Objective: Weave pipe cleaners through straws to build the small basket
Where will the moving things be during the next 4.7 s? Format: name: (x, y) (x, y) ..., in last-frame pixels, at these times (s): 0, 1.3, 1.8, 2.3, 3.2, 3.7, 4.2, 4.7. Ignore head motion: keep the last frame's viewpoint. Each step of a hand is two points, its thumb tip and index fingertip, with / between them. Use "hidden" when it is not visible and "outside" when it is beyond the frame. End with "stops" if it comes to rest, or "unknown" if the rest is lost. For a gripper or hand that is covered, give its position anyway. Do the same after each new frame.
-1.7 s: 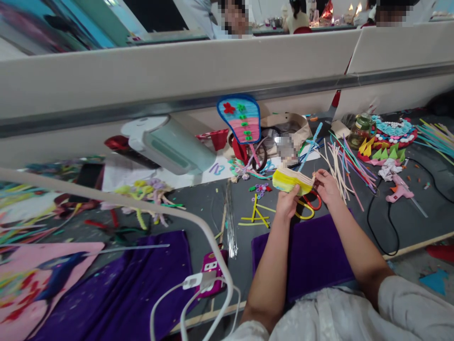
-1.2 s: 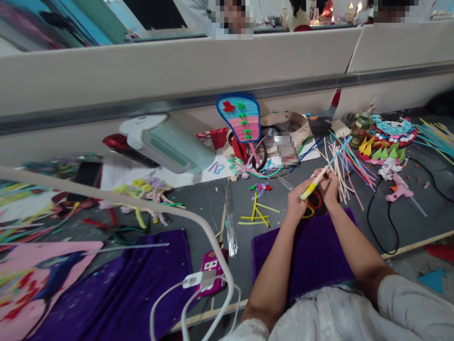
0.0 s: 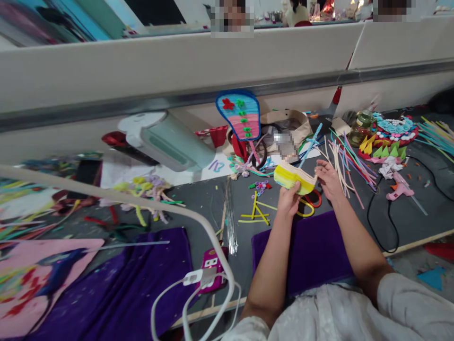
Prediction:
yellow and cream woven pipe cleaner piece with blue stem: (295, 178) (295, 178) (293, 176) (311, 181) (292, 176) (296, 177) (294, 178) (301, 178)
left hand: (301, 182)/(298, 174) (302, 183)/(300, 174) (302, 181)/(298, 174) (311, 187)/(313, 181) (302, 182)/(298, 175) (305, 184)/(303, 177) (300, 183)/(297, 175) (309, 186)/(306, 182)
right hand: (316, 171)/(318, 163) (318, 170)/(320, 165) (317, 170)/(316, 171) stops

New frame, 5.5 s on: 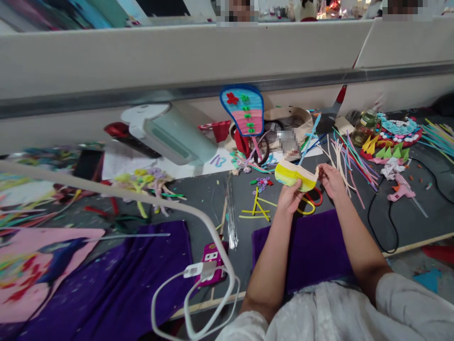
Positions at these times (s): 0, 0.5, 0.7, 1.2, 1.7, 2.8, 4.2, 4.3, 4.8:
left hand: (303, 180)/(300, 173) (295, 177)/(291, 171) (297, 178)/(293, 172) (291, 176)/(287, 172) (284, 174)/(283, 171) (286, 169)/(289, 171) (296, 172)/(291, 170) (296, 172)/(292, 170) (302, 177)/(301, 173)
right hand: (322, 166)/(320, 169) (316, 169)/(316, 170) (311, 173)/(311, 173) (311, 173)/(311, 172) (309, 174)/(310, 173) (315, 163)/(306, 169) (303, 168)/(306, 168) (303, 168)/(307, 165) (306, 174)/(302, 173)

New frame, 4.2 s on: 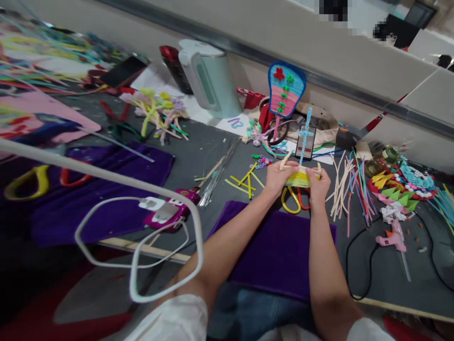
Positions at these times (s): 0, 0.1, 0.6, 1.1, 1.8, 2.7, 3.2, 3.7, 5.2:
yellow and cream woven pipe cleaner piece with blue stem: (299, 176) (299, 177) (302, 179) (301, 186) (300, 185) (302, 178) (303, 174) (303, 177) (297, 179)
left hand: (300, 169)/(296, 166) (300, 169)/(297, 166) (303, 176)/(304, 173) (302, 182)/(304, 178) (302, 178)/(304, 170) (293, 168)/(297, 159) (294, 174)/(295, 156) (290, 168)/(297, 160) (288, 162)/(296, 161)
right hand: (308, 169)/(310, 171) (308, 169)/(312, 169) (308, 175)/(305, 174) (307, 182)/(303, 181) (313, 177)/(312, 171) (318, 176)/(319, 173) (318, 179)/(320, 173) (321, 178)/(320, 173) (356, 182)/(358, 177)

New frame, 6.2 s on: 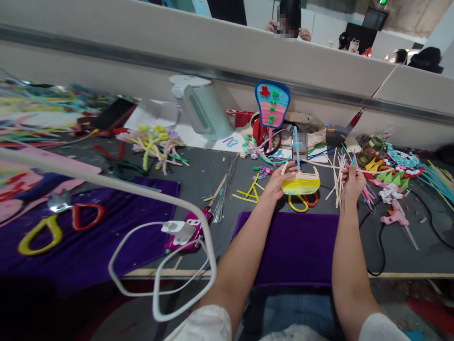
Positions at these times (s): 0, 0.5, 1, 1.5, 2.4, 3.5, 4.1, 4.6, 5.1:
yellow and cream woven pipe cleaner piece with blue stem: (301, 183) (301, 184) (304, 186) (303, 186) (303, 185) (302, 190) (295, 189) (296, 189) (306, 193)
cream pipe cleaner: (344, 165) (344, 166) (331, 169) (308, 172) (299, 174) (300, 178) (290, 173) (295, 174) (306, 177)
left hand: (296, 174)/(294, 163) (298, 178)/(296, 165) (302, 181)/(302, 167) (301, 179)/(300, 170) (299, 179)/(296, 169) (298, 182)/(298, 173) unknown
right hand: (354, 165)/(348, 168) (353, 165)/(348, 168) (342, 165)/(338, 169) (323, 168)/(322, 169) (318, 170)/(318, 173) (320, 168)/(315, 166) (291, 178)/(285, 174) (296, 175)/(293, 174) (314, 167)/(314, 174)

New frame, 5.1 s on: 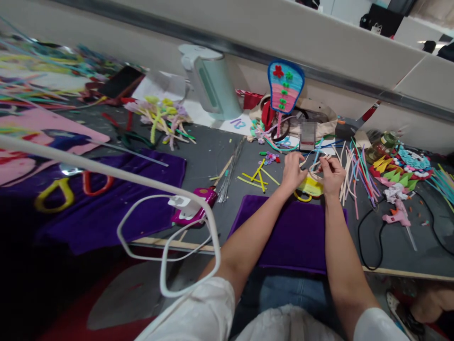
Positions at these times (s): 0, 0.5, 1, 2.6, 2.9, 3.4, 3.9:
yellow and cream woven pipe cleaner piece with blue stem: (311, 184) (315, 189) (314, 186) (302, 173) (298, 169) (310, 173) (309, 174)
cream pipe cleaner: (313, 168) (320, 163) (319, 161) (300, 160) (296, 158) (307, 161) (304, 162)
left hand: (306, 172)/(306, 162) (318, 178)/(317, 175) (318, 175)/(318, 178) unknown
right hand: (323, 158)/(322, 165) (329, 157)/(326, 164) (322, 162)/(318, 156) (304, 168)/(299, 168) (308, 165)/(304, 167) (327, 164)/(325, 165) (329, 163)/(327, 163)

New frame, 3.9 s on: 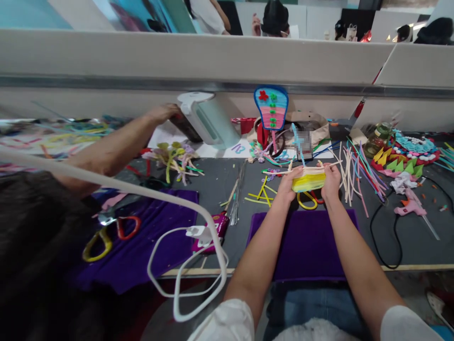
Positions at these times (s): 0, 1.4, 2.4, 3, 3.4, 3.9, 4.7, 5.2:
left hand: (303, 169)/(303, 167) (305, 172)/(306, 169) (306, 170)/(304, 170) (297, 164)/(297, 166) (295, 164)/(294, 166) (296, 166)/(293, 168) (302, 166)/(301, 168) (303, 168)/(299, 167)
right hand: (326, 166)/(325, 166) (326, 164)/(329, 166) (324, 164)/(327, 167) (330, 162)/(334, 165) stops

